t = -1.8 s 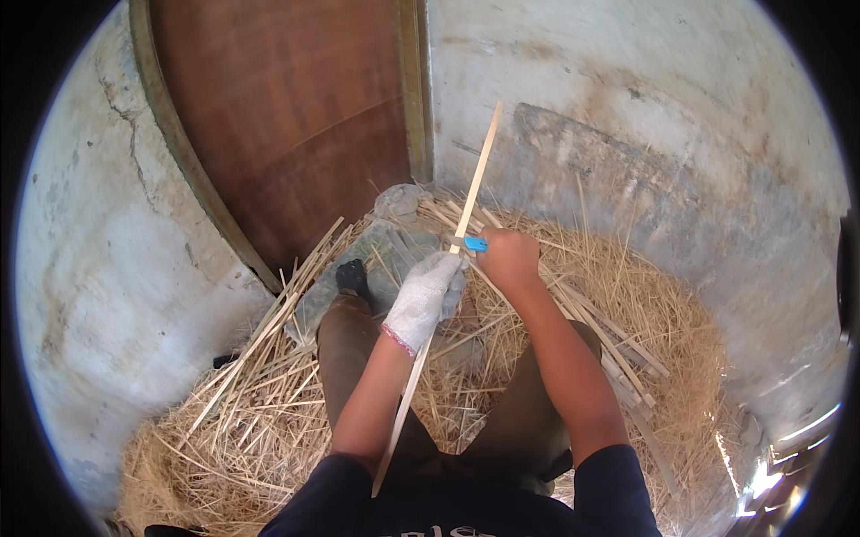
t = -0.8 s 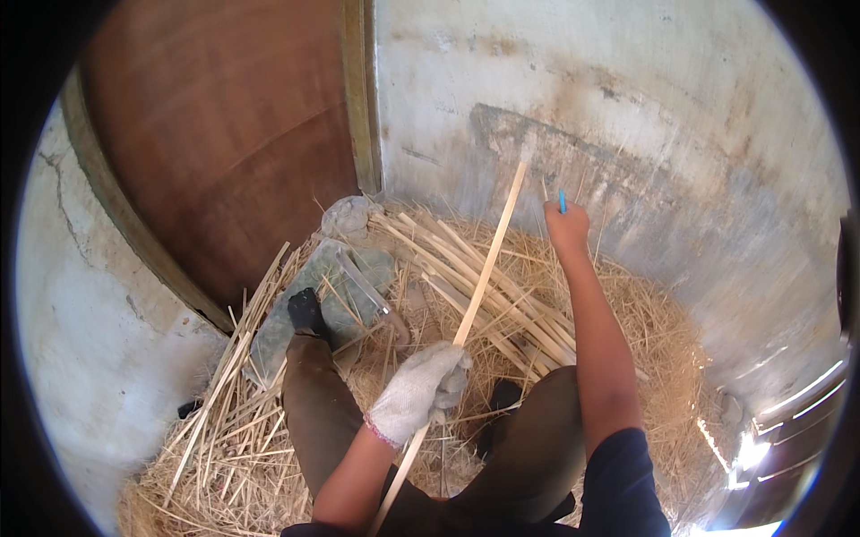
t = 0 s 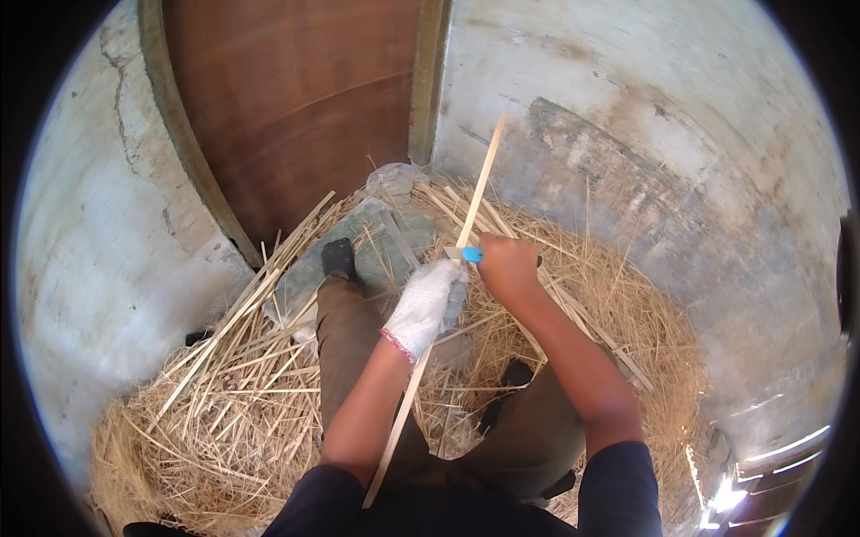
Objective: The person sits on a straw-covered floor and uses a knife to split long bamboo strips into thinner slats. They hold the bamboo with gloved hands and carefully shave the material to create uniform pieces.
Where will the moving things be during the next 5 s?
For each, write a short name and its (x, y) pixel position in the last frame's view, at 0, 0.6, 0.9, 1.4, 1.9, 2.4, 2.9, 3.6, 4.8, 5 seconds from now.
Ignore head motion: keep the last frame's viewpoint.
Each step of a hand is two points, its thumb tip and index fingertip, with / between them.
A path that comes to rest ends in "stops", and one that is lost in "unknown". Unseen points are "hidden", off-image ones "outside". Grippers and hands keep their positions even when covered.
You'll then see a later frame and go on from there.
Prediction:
long bamboo strip: (453, 268) (504, 315) (484, 292) (478, 283) (488, 298) (499, 312) (503, 326) (471, 261) (473, 283) (487, 299)
blue utility knife: (489, 256) (585, 205) (582, 217) (564, 214) (559, 206) (584, 204) (633, 247) (498, 241) (520, 238) (549, 221)
left hand: (458, 273)/(462, 280) (499, 328)/(503, 334) (485, 301)/(491, 316) (480, 287)/(485, 304) (491, 301)/(490, 321) (504, 324)/(501, 340) (505, 336)/(506, 349) (479, 259)/(478, 263) (483, 279)/(483, 287) (496, 297)/(495, 305)
right hand: (491, 249)/(493, 247) (580, 212)/(579, 214) (569, 216)/(571, 218) (544, 206)/(547, 212) (549, 208)/(551, 210) (579, 202)/(579, 204) (613, 236)/(615, 244) (497, 246)/(503, 248) (512, 238)/(516, 246) (541, 225)/(546, 233)

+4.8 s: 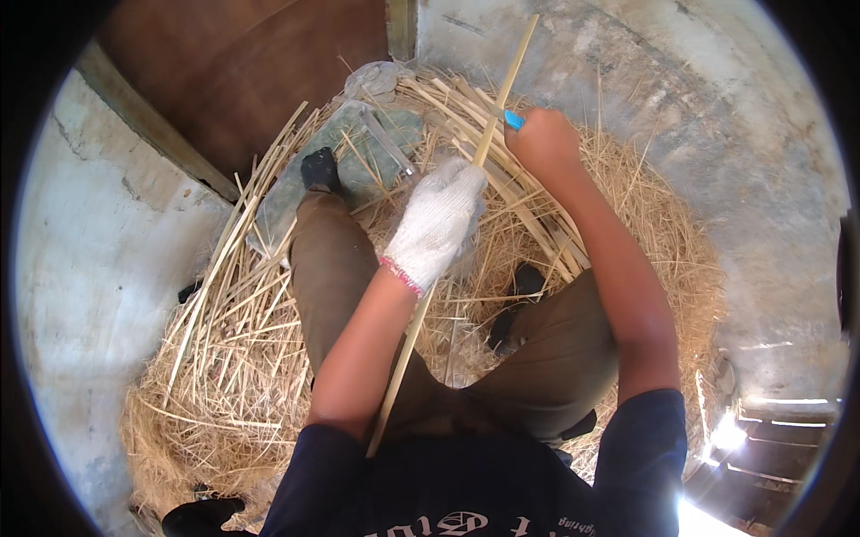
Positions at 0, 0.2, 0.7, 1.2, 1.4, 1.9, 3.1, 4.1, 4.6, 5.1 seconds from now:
long bamboo strip: (470, 181) (489, 200) (522, 233) (415, 158) (456, 169) (500, 161) (462, 199) (461, 201) (472, 213) (462, 206)
blue utility knife: (525, 128) (560, 109) (619, 123) (608, 140) (605, 117) (556, 103) (582, 115) (518, 145) (559, 119) (544, 121)
left hand: (483, 175)/(483, 186) (501, 198)/(500, 207) (531, 241)/(529, 250) (429, 154)/(437, 166) (459, 165)/(468, 178) (504, 165)/(515, 188) (475, 196)/(471, 211) (465, 200)/(466, 223) (475, 212)/(476, 237) (463, 210)/(465, 236)
right hand: (516, 127)/(521, 136) (551, 113)/(556, 122) (609, 128)/(618, 136) (597, 137)/(604, 148) (577, 110)/(579, 120) (556, 96)/(560, 99) (557, 112)/(563, 112) (512, 142)/(520, 144) (555, 127)/(557, 131) (548, 129)/(549, 132)

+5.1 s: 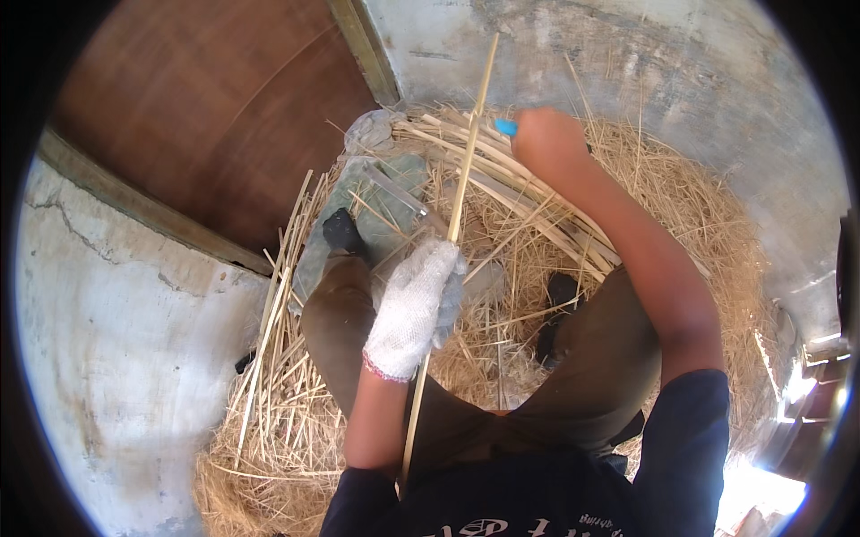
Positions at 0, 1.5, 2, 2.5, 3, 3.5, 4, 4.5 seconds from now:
long bamboo strip: (450, 247) (455, 237) (445, 234) (440, 233) (476, 254) (390, 234) (400, 226) (434, 229)
blue utility knife: (520, 132) (560, 122) (499, 156) (499, 150) (538, 107) (491, 323) (535, 497) (504, 166)
left hand: (453, 250)/(461, 274) (461, 240)/(474, 239) (446, 224)/(464, 230) (445, 229)/(460, 238) (488, 254)/(491, 264) (394, 232)/(408, 239) (411, 223)/(420, 236) (438, 224)/(459, 233)
right hand: (526, 139)/(529, 140) (530, 116)/(542, 120) (477, 170)/(490, 158) (493, 151)/(498, 150) (535, 112)/(539, 113) (432, 303)/(406, 351) (576, 500)/(449, 501) (483, 162)/(501, 164)

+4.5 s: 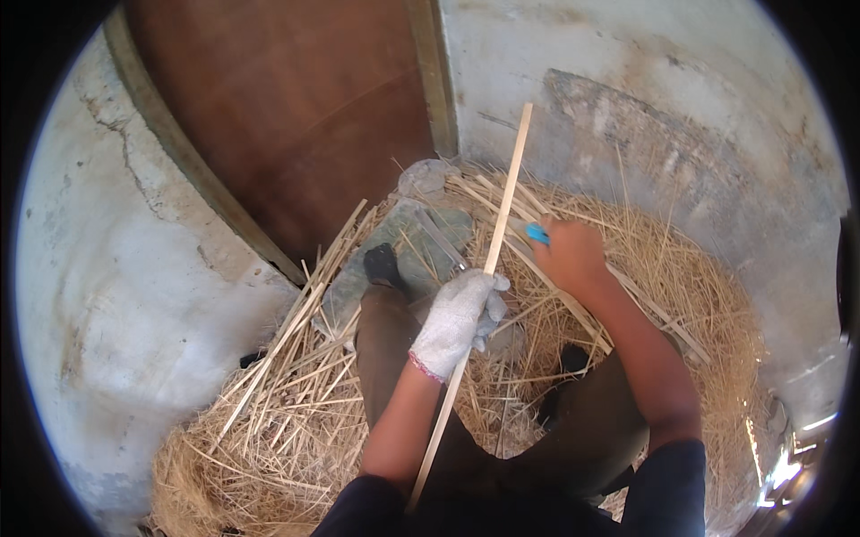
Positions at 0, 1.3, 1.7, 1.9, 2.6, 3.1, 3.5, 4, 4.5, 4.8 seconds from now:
long bamboo strip: (485, 282) (512, 304) (509, 289) (512, 286) (513, 305) (539, 325) (513, 306) (484, 284) (515, 297) (525, 307)
blue utility knife: (550, 240) (660, 231) (619, 189) (584, 205) (583, 201) (630, 202) (621, 199) (529, 245) (574, 205) (593, 197)
left hand: (490, 278)/(504, 289) (520, 306)/(526, 319) (513, 283)/(523, 297) (516, 281)/(526, 295) (517, 312)/(506, 302) (543, 336)/(528, 324) (524, 307)/(514, 311) (500, 281)/(501, 295) (523, 302)/(513, 307) (530, 313)/(521, 321)
right hand: (533, 234)/(547, 238) (648, 228)/(658, 224) (603, 195)/(608, 187) (571, 202)/(580, 204) (575, 204)/(580, 208) (627, 207)/(628, 209) (610, 203)/(617, 209) (521, 248)/(527, 247) (571, 208)/(570, 210) (588, 199)/(587, 202)

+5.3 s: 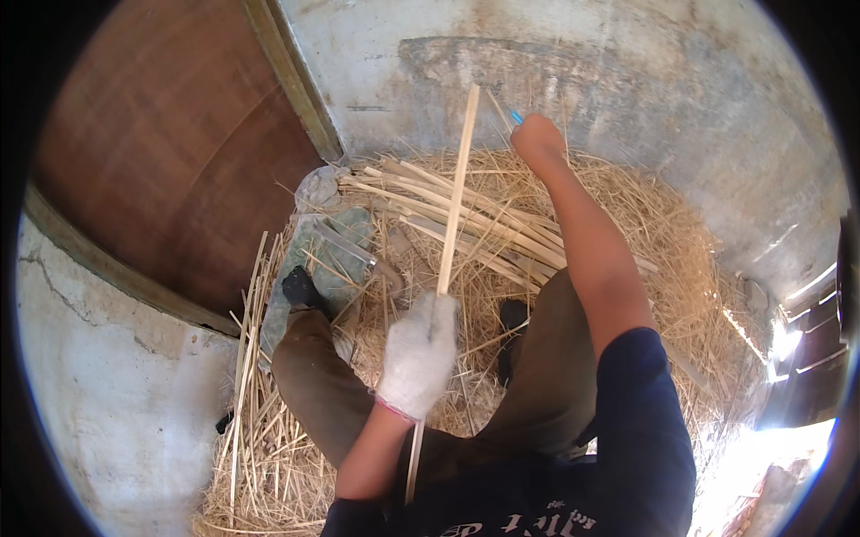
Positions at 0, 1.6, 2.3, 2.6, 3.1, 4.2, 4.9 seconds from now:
long bamboo strip: (442, 293) (430, 277) (419, 280) (361, 275) (340, 276) (367, 283) (357, 279)
blue utility knife: (527, 128) (498, 122) (545, 138) (455, 161) (415, 207) (430, 166) (405, 232)
left hand: (443, 300)/(443, 308) (430, 281)/(438, 312) (418, 291)/(431, 308) (366, 270)/(379, 273) (336, 261)/(353, 280) (380, 289)/(368, 321) (358, 282)/(369, 309)
right hand: (518, 131)/(521, 136) (499, 123)/(498, 127) (532, 147)/(538, 147) (440, 174)/(450, 159) (403, 215)/(408, 204) (422, 186)/(432, 189) (391, 234)/(388, 226)

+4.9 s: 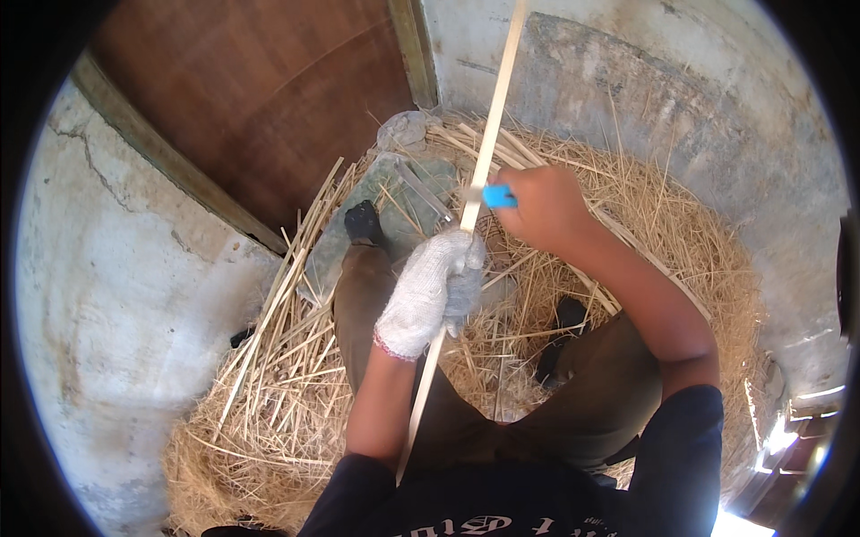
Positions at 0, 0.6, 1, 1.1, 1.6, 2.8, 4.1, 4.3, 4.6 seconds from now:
long bamboo strip: (466, 231) (484, 234) (473, 228) (460, 224) (475, 233) (508, 254) (493, 224) (486, 226) (507, 236)
blue utility knife: (517, 197) (570, 136) (515, 204) (502, 206) (533, 144) (591, 125) (540, 172) (530, 178) (576, 146)
left hand: (466, 234)/(470, 266) (480, 237)/(476, 272) (467, 230)/(468, 260) (459, 228)/(462, 258) (478, 231)/(476, 271) (499, 253)/(494, 293) (485, 218)/(494, 255) (481, 220)/(490, 259) (495, 232)/(504, 274)
right hand: (503, 195)/(501, 186) (555, 139)/(563, 147) (497, 193)/(502, 188) (487, 200)/(492, 194) (526, 144)/(532, 150) (571, 127)/(579, 135) (529, 175)/(538, 178) (525, 183)/(534, 185) (559, 146)/(566, 152)

